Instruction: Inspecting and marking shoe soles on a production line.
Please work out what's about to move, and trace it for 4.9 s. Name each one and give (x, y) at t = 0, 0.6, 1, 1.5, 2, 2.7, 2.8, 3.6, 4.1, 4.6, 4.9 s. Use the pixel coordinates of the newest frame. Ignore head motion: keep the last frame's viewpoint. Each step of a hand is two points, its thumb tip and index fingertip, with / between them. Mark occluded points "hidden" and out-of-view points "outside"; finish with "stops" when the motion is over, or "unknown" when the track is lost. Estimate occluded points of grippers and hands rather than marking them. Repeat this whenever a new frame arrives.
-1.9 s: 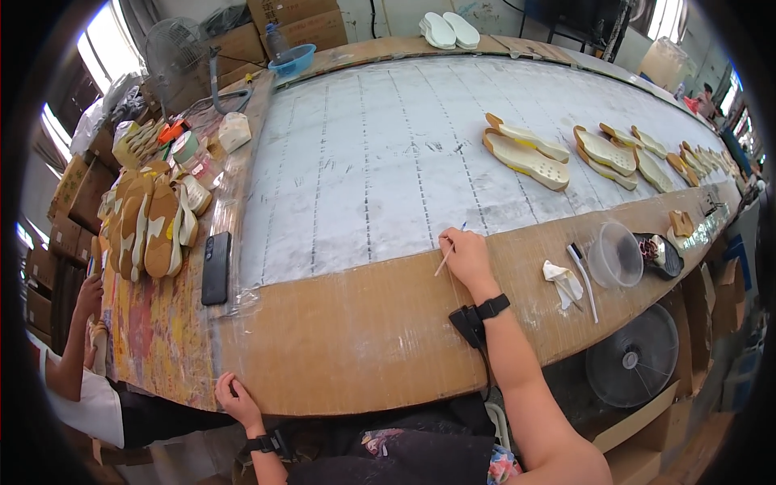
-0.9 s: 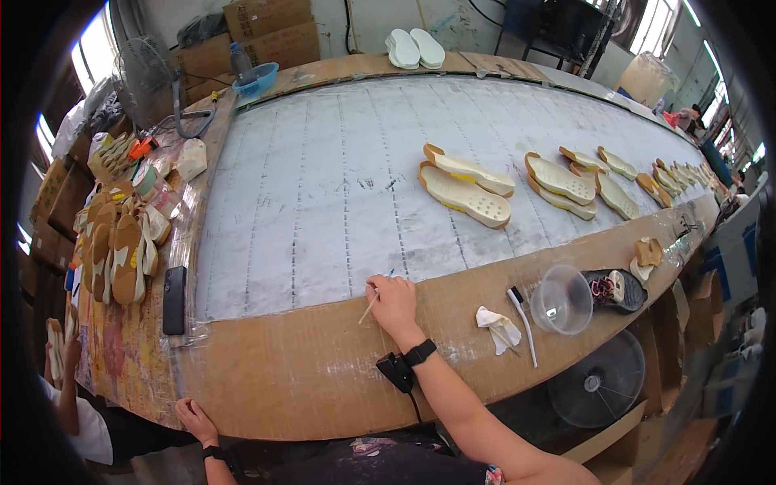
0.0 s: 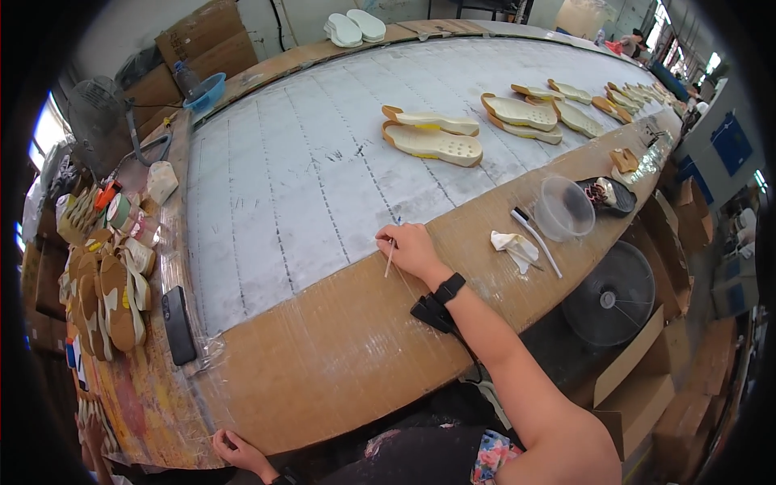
thin pen refill with blue tip: (393, 249) (396, 240) (400, 248) (401, 243) hidden hidden hidden hidden (454, 320) (435, 373) (451, 389)
pair of cream and tan shoe soles: (432, 136) (432, 136) (432, 136) (432, 136) (432, 136) (417, 145) (431, 150) (368, 174) (329, 318) (309, 353) (306, 368)
right hand: (381, 242)/(382, 241) (391, 231)/(393, 233) (393, 236)/(396, 239) (397, 231)/(399, 234) (411, 173)/(406, 178) (459, 124)/(462, 126) (479, 136)/(480, 134) (409, 186)/(394, 185) (423, 334)/(382, 333) (392, 411)/(390, 298) (423, 436)/(391, 350)

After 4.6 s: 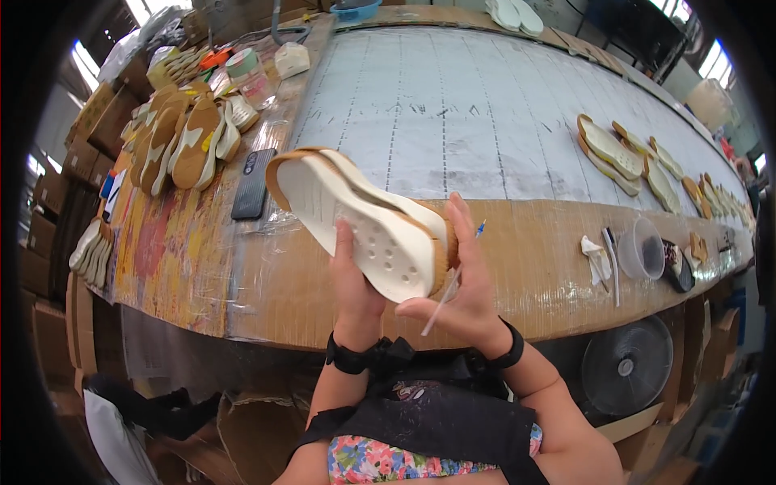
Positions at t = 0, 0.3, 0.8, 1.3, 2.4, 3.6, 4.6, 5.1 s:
thin pen refill with blue tip: (452, 283) (456, 306) (457, 246) (470, 228) hidden hidden hidden hidden
pair of cream and tan shoe soles: (361, 224) (351, 236) (339, 256) (368, 266) stops
left hand: (342, 220)/(364, 201) (317, 242)/(356, 219) (326, 254)/(328, 238) (303, 257)/(306, 252) (310, 261)/(314, 251) (307, 264)/(322, 271) (332, 266)/(332, 261) (338, 265)/(339, 263)
right hand: (400, 298)/(448, 205) (411, 338)/(428, 249) (437, 227)/(432, 215) (460, 209)/(457, 204) unknown

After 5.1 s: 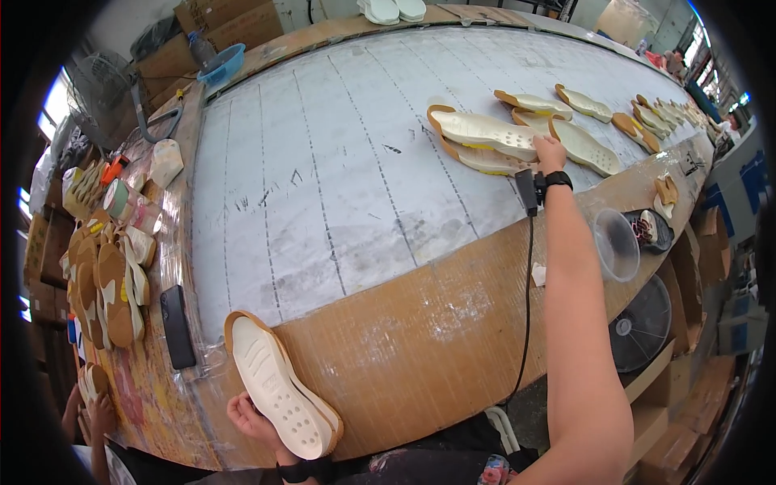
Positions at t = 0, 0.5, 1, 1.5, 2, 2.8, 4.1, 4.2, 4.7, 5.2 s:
thin pen refill with blue tip: hidden hidden hidden (379, 442) (422, 482) hidden hidden (419, 217) (433, 249) (428, 259)
pair of cream and tan shoe soles: (280, 386) (280, 386) (280, 386) (280, 386) (292, 389) (313, 394) (90, 328) stops
pair of cream and tan shoe soles: (484, 139) (483, 146) (360, 206) (237, 348) (264, 392) (267, 394) (77, 329) stops
left hand: (239, 399)/(240, 396) (245, 399)/(245, 394) (255, 419)/(222, 389) (213, 439)/(202, 390) (246, 450)/(251, 402) (247, 439)/(265, 422) (282, 455)/(277, 453) stops
right hand: (536, 137)/(538, 138) (527, 152)/(531, 156) (438, 247)/(409, 244) (327, 454)/(310, 367) (374, 484)/outside (287, 438)/(278, 413) (362, 235)/(361, 229) (405, 211)/(403, 207) (417, 237)/(417, 238) (413, 247)/(415, 245)

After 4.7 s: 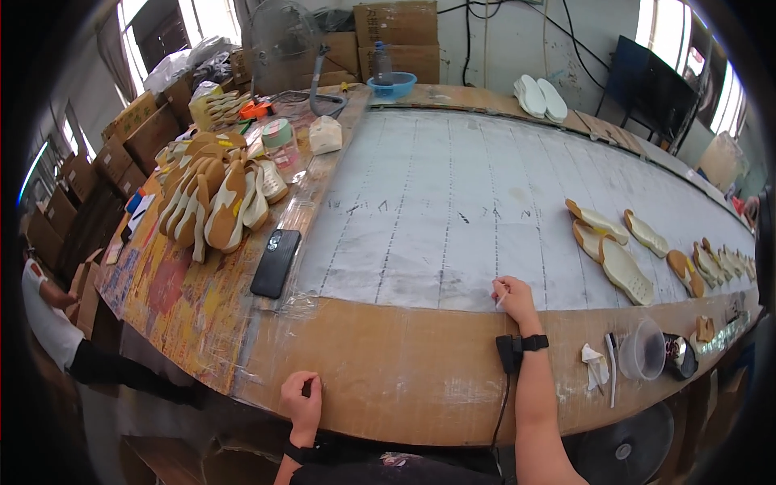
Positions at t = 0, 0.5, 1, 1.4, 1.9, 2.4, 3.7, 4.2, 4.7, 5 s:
thin pen refill with blue tip: (503, 296) (497, 301) (506, 292) (512, 288) (516, 290) (509, 294) (519, 297) (532, 298) (525, 296) (520, 295)
left hand: (316, 380)/(314, 378) (315, 380)/(313, 378) (313, 377)/(312, 376) (315, 379)/(313, 377) (315, 378)/(314, 377) (317, 380)/(315, 379) (325, 384)/(323, 382) (336, 384)/(333, 381) (330, 386)/(328, 385) (329, 387)/(327, 384)
right hand: (497, 282)/(495, 284) (491, 287)/(492, 288) (503, 277)/(504, 284) (512, 272)/(509, 281) (511, 273)/(512, 287) (505, 285)/(511, 286) (510, 290)/(516, 290) (518, 291)/(525, 291) (514, 290)/(521, 291) (511, 289)/(519, 290)

